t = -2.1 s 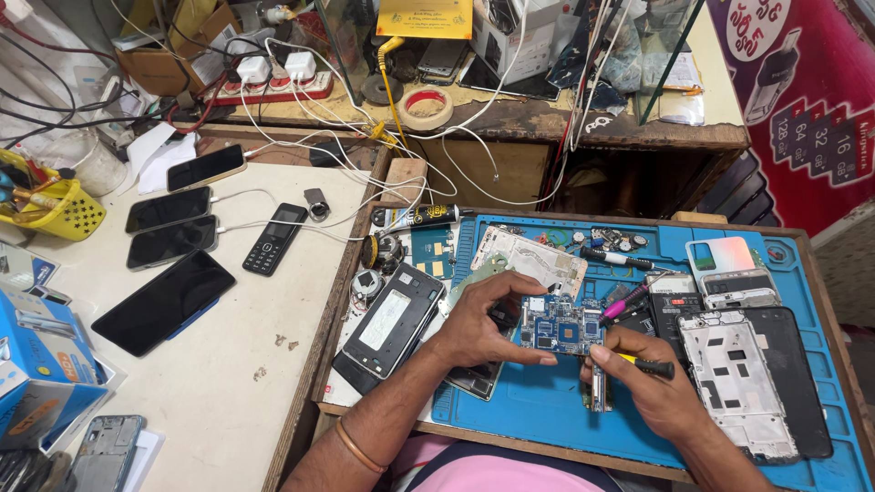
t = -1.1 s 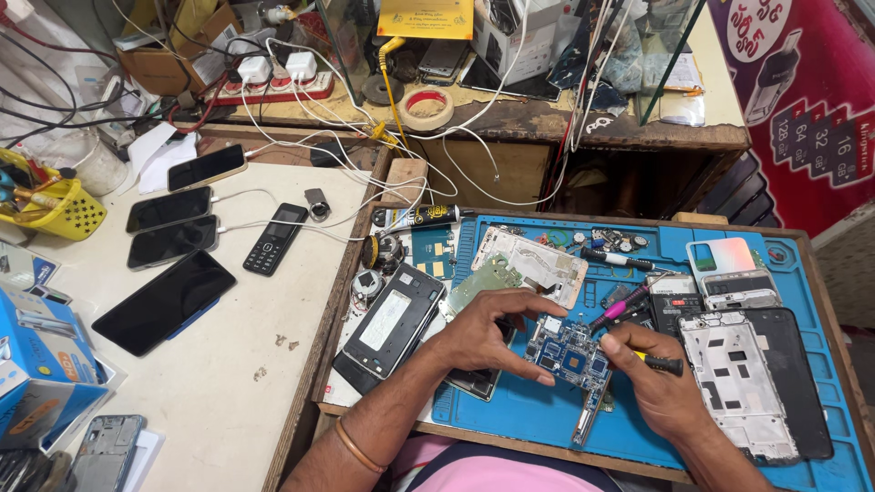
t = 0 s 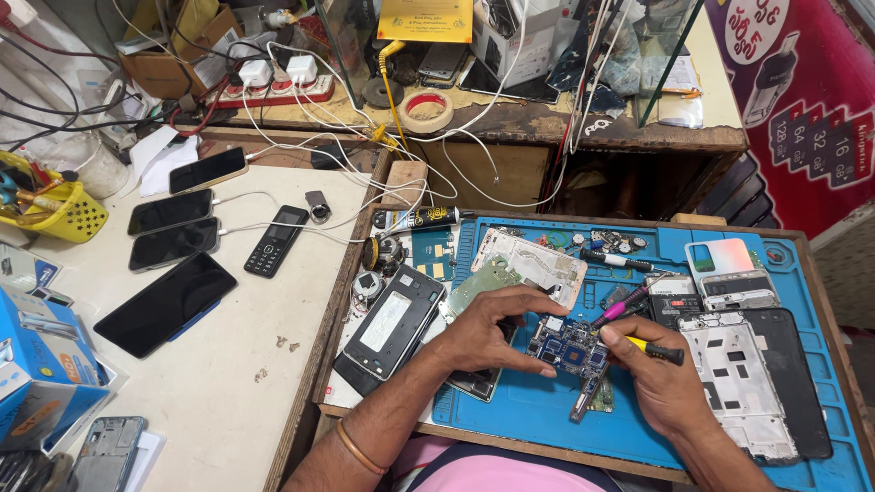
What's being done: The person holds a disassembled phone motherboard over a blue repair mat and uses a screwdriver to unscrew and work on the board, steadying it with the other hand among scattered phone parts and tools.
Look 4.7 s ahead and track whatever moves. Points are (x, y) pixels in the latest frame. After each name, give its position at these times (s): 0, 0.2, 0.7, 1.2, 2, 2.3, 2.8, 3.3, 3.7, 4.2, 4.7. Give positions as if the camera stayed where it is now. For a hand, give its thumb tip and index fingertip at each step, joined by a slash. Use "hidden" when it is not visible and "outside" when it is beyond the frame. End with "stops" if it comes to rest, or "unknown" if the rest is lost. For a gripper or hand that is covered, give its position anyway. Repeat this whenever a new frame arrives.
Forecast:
blue phone motherboard: (571, 351) (572, 350) (574, 354) (523, 270) (577, 343) (576, 354) (573, 348) (573, 350) (577, 347) (569, 329) (569, 319)
yellow and black screwdriver: (637, 344) (637, 343) (656, 352) (631, 344) (635, 350) (637, 349) (638, 336) (628, 335) (636, 333) (657, 334) (602, 373)
left hand: (547, 378)/(564, 314) (546, 377)/(564, 313) (544, 383)/(562, 316) (487, 269)/(554, 303) (545, 349)/(567, 367) (544, 377)/(568, 332) (547, 377)/(560, 309) (550, 378)/(562, 310) (553, 377)/(556, 306) (551, 360)/(545, 295) (551, 351)/(539, 287)
right hand: (609, 335)/(598, 339) (609, 333)/(597, 337) (627, 332)/(600, 340) (618, 337)/(595, 337) (609, 352)/(611, 343) (616, 349)/(612, 332) (629, 339)/(612, 320) (603, 349)/(606, 328) (609, 345)/(610, 323) (629, 338)/(633, 315) (586, 371)/(582, 347)

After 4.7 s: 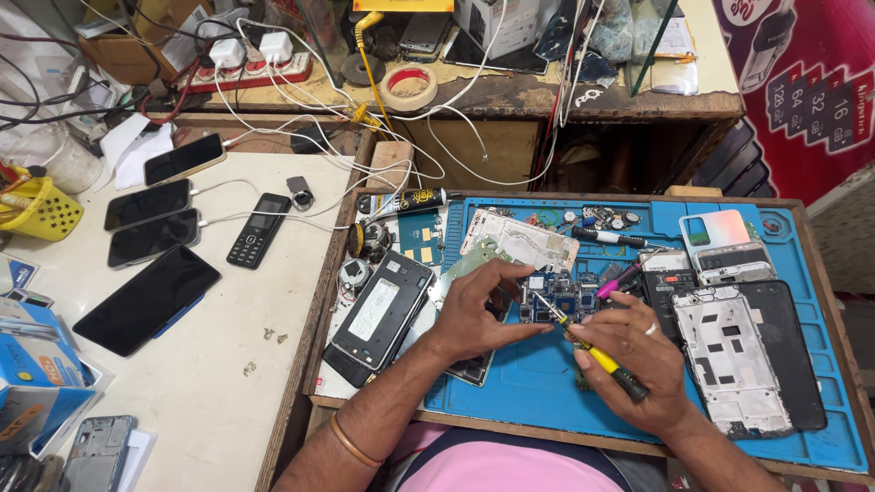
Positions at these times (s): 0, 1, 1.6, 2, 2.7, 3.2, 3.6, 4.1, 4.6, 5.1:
yellow and black screwdriver: (596, 354) (594, 352) (626, 325) (637, 323) (635, 322) (634, 324) (632, 322) (621, 331) stops
left hand: (544, 334)/(531, 270) (541, 332)/(529, 268) (543, 331)/(534, 268) (525, 292)/(534, 273) (522, 290)/(531, 274) (522, 291)/(529, 277) (520, 291)/(528, 277) (517, 286)/(521, 260) stops
right hand: (580, 353)/(575, 329) (583, 357)/(571, 331) (603, 322)/(594, 319) (611, 317)/(603, 311) (610, 316)/(601, 313) (608, 318)/(599, 315) (607, 318)/(599, 313) (597, 328)/(587, 330) stops

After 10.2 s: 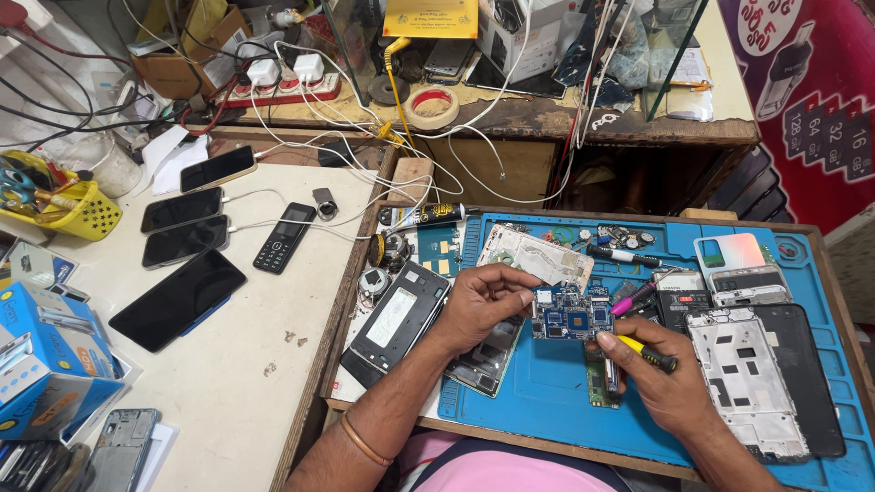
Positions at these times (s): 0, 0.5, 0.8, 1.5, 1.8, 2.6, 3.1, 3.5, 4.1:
blue phone motherboard: (573, 316) (575, 313) (581, 309) (575, 311) (571, 307) (574, 314) (572, 311) (563, 297) (567, 302)
yellow and black screwdriver: (629, 344) (633, 343) (641, 341) (638, 337) (643, 365) (611, 369) (612, 368) (652, 340) (620, 360)
left hand: (528, 298)/(536, 286) (533, 305)/(539, 282) (553, 354)/(551, 273) (559, 350)/(551, 274) (558, 343)/(547, 271) (559, 349)/(553, 279) (555, 344)/(548, 277) (551, 334)/(537, 267) (555, 336)/(542, 269)
right hand: (607, 340)/(594, 342) (610, 339)/(597, 339) (618, 333)/(602, 334) (618, 332)/(611, 322) (627, 358)/(629, 331) (595, 368)/(588, 346) (598, 365)/(588, 344) (639, 335)/(633, 315) (606, 361)/(604, 336)

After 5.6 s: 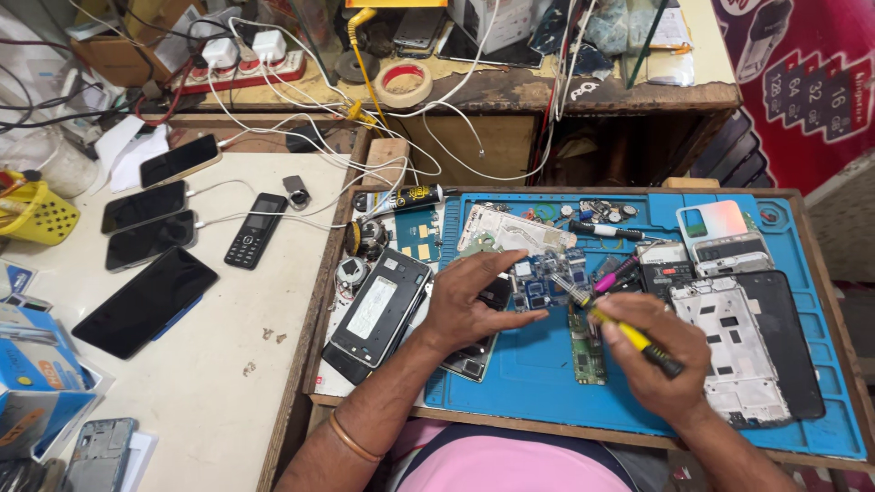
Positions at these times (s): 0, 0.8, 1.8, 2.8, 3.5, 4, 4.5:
yellow and black screwdriver: (625, 329) (654, 316) (593, 352) (597, 348) (627, 330) (648, 312) (647, 318)
right hand: (610, 328)/(602, 307) (640, 312)/(638, 291) (575, 353)/(574, 330) (579, 350)/(576, 326) (608, 327)/(605, 309) (631, 309)/(631, 288) (632, 313)/(631, 294)

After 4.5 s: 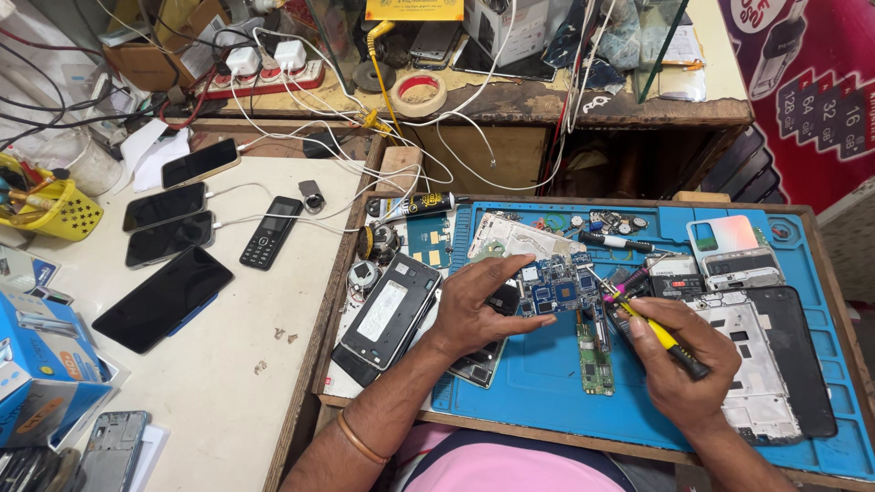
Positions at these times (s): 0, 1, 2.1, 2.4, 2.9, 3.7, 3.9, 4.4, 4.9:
yellow and black screwdriver: (654, 328) (657, 335) (602, 354) (598, 356) (605, 351) hidden hidden hidden (662, 333)
left hand: (548, 325)/(532, 257) (545, 323)/(530, 255) (553, 338)/(544, 271) (549, 336)/(540, 269) (554, 337)/(545, 270) (548, 325)/(532, 260) (547, 326)/(533, 261) (546, 318)/(525, 254) (543, 321)/(522, 251)
right hand: (639, 323)/(638, 304) (642, 326)/(642, 309) (583, 355)/(581, 330) (583, 357)/(578, 336) (587, 351)/(583, 329) (554, 466)/(546, 454) (554, 472)/(547, 457) (525, 472)/(517, 449) (645, 325)/(636, 303)

